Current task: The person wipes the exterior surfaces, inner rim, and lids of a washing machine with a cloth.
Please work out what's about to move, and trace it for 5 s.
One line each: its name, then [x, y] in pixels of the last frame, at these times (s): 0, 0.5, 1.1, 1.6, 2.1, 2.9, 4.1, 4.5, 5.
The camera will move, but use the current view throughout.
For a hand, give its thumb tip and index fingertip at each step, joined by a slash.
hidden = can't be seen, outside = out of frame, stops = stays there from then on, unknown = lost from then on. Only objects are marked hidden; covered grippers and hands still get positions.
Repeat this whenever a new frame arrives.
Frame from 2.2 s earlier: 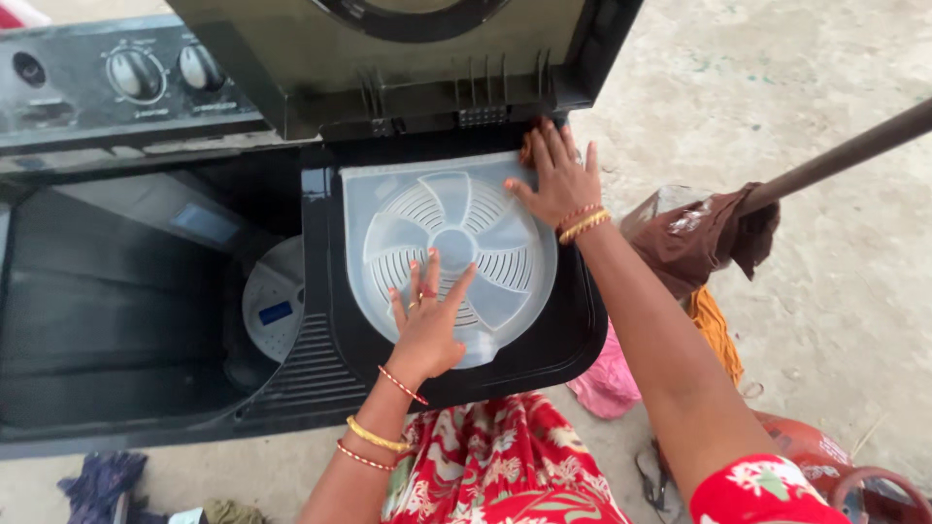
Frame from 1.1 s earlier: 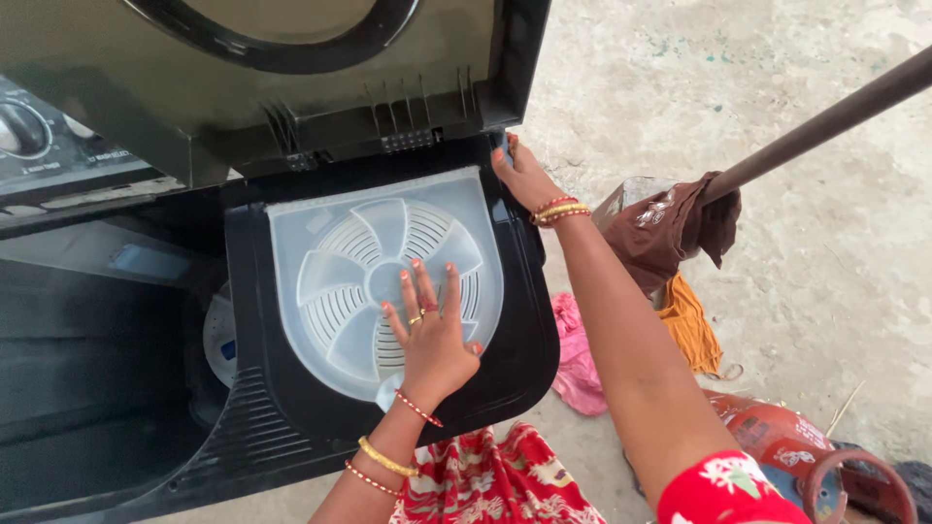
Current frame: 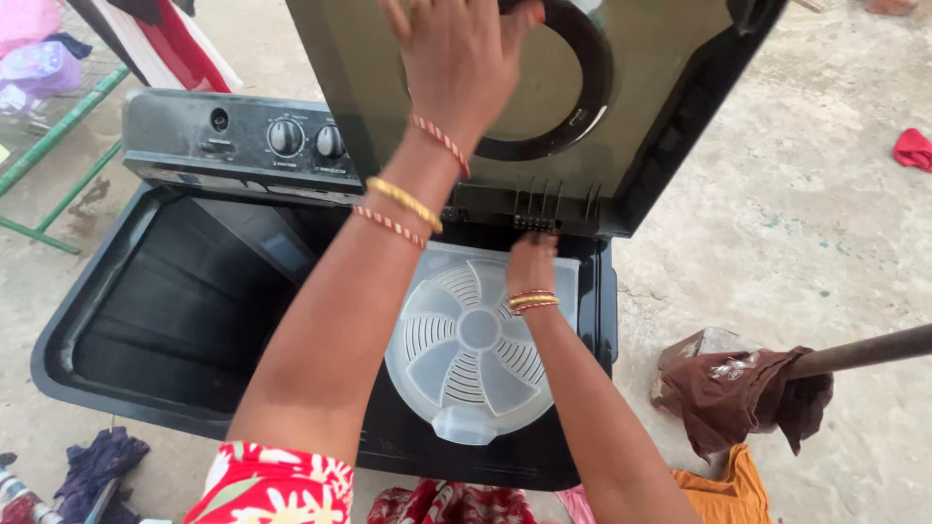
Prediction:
small rust-orange cloth: [536, 237] [557, 248] [465, 176] [460, 183] [364, 158] [428, 173] [506, 202] [545, 197] [547, 199]
right hand: [523, 254]/[531, 244] [565, 265]/[546, 249] [466, 201]/[465, 175] [469, 201]/[465, 183] [370, 208]/[360, 167] [421, 194]/[435, 168] [519, 223]/[513, 197] [545, 221]/[553, 196] [550, 222]/[554, 196]

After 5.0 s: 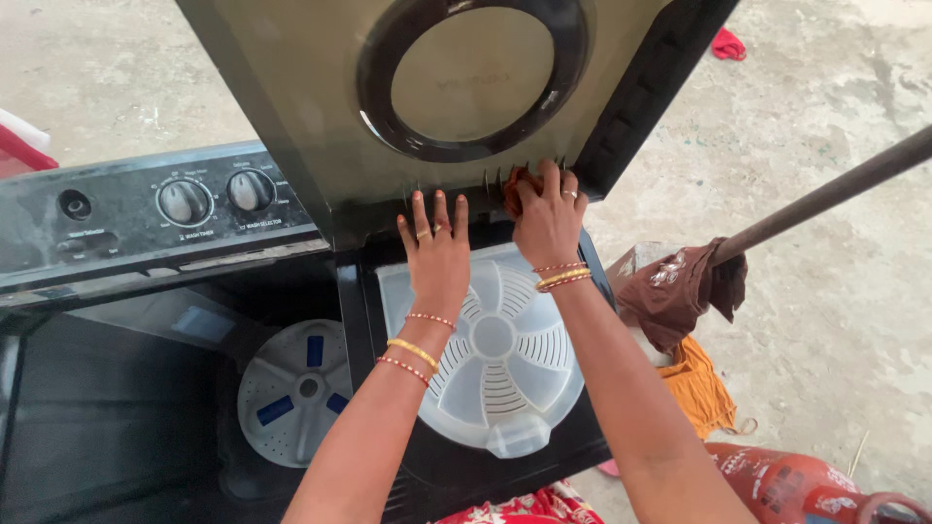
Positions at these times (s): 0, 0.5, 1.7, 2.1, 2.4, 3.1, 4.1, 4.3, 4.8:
small rust-orange cloth: [517, 189] [510, 204] [512, 183] [513, 184] [511, 202] [505, 210] [493, 197] [496, 183] [505, 185]
right hand: [527, 212]/[523, 184] [533, 206]/[529, 191] [524, 222]/[511, 196] [531, 229]/[508, 194] [518, 222]/[513, 205] [500, 196]/[509, 184] [505, 228]/[491, 191] [500, 213]/[493, 178] [515, 226]/[502, 183]

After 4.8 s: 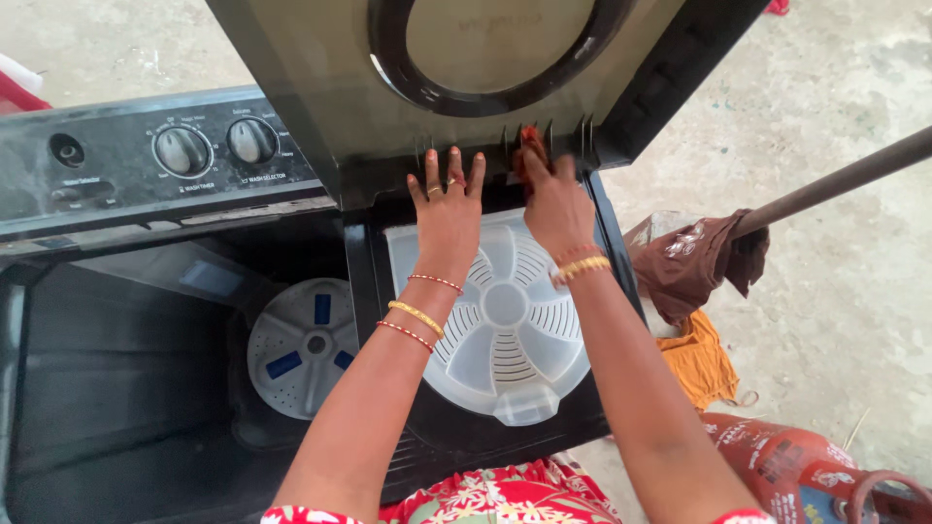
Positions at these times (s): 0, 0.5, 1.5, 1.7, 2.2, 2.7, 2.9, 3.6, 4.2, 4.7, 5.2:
small rust-orange cloth: [529, 153] [529, 165] [540, 164] [546, 167] [549, 176] [551, 147] [572, 118] [559, 138] [562, 170] [602, 136] [620, 198]
right hand: [537, 197]/[526, 151] [528, 211]/[534, 157] [543, 200]/[534, 162] [538, 207]/[545, 152] [546, 220]/[549, 158] [548, 155]/[547, 139] [575, 135]/[574, 114] [570, 158]/[561, 136] [574, 181]/[562, 163] [617, 142]/[622, 136] [654, 172]/[643, 189]

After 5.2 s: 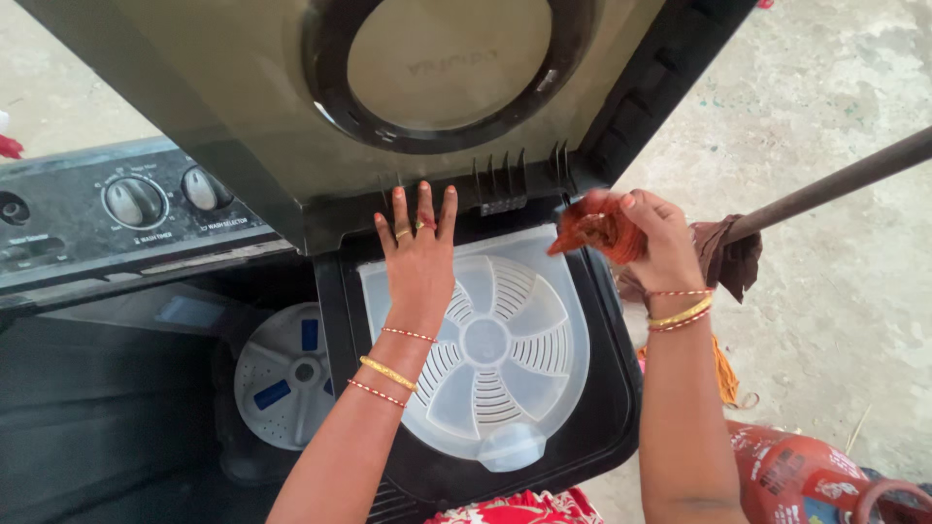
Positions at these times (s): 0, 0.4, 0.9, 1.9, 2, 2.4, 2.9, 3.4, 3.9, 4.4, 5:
small rust-orange cloth: [599, 229] [573, 196] [558, 164] [559, 204] [565, 218] [569, 192] [590, 164] [588, 175] [597, 158] [619, 159] [625, 140]
right hand: [632, 201]/[621, 218] [570, 189]/[568, 155] [562, 162]/[558, 146] [560, 206]/[559, 206] [585, 208]/[572, 190] [566, 207]/[572, 172] [537, 213]/[579, 168] [582, 204]/[579, 182] [603, 200]/[603, 164] [608, 187]/[609, 176] [625, 172]/[617, 141]

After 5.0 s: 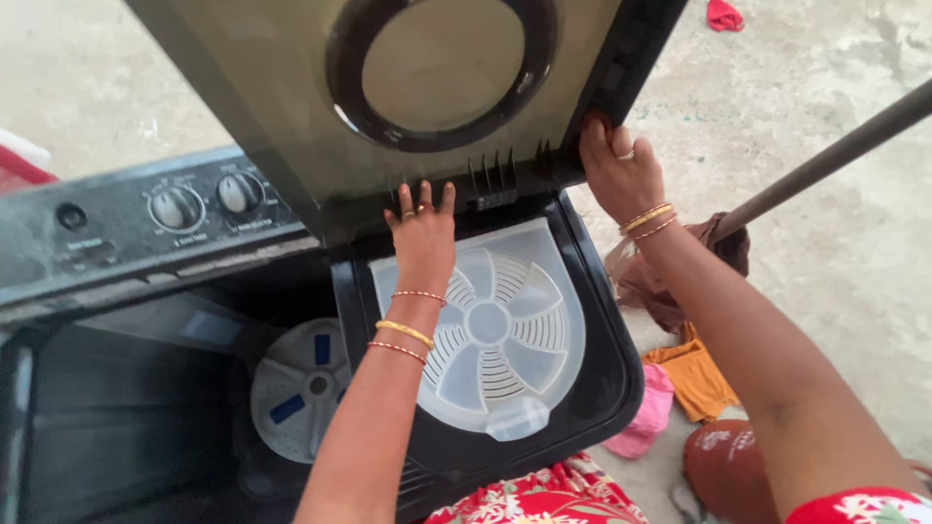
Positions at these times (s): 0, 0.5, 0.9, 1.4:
small rust-orange cloth: [596, 124] [621, 80] [601, 92] [625, 58]
right hand: [598, 152]/[588, 125] [620, 115]/[610, 71] [587, 138]/[587, 119] [613, 101]/[613, 61]

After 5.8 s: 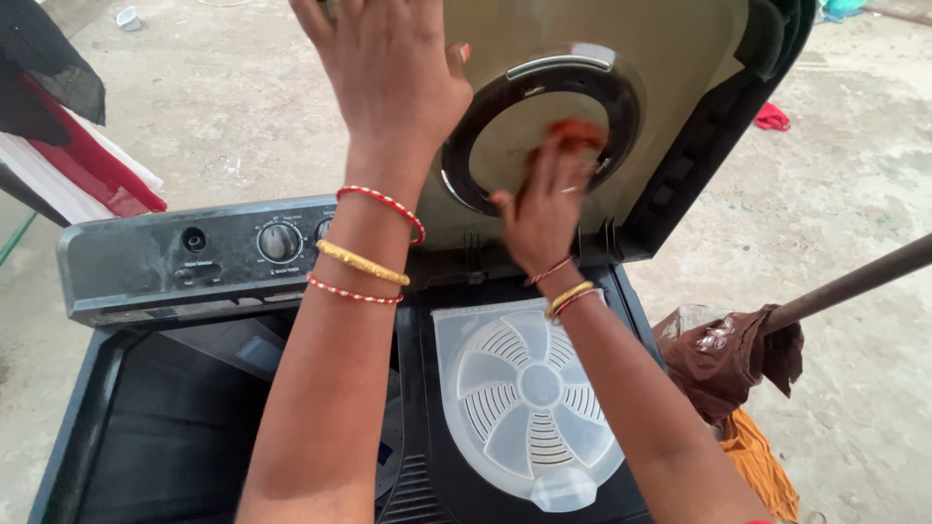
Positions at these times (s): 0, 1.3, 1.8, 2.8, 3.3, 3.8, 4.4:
small rust-orange cloth: [571, 143] [526, 236] [355, 166] [385, 210] [402, 337] [402, 379] [399, 262]
right hand: [489, 191]/[538, 139] [508, 237]/[508, 221] [365, 140]/[368, 131] [361, 218]/[368, 177] [417, 326]/[401, 320] [404, 400]/[398, 371] [387, 284]/[393, 250]

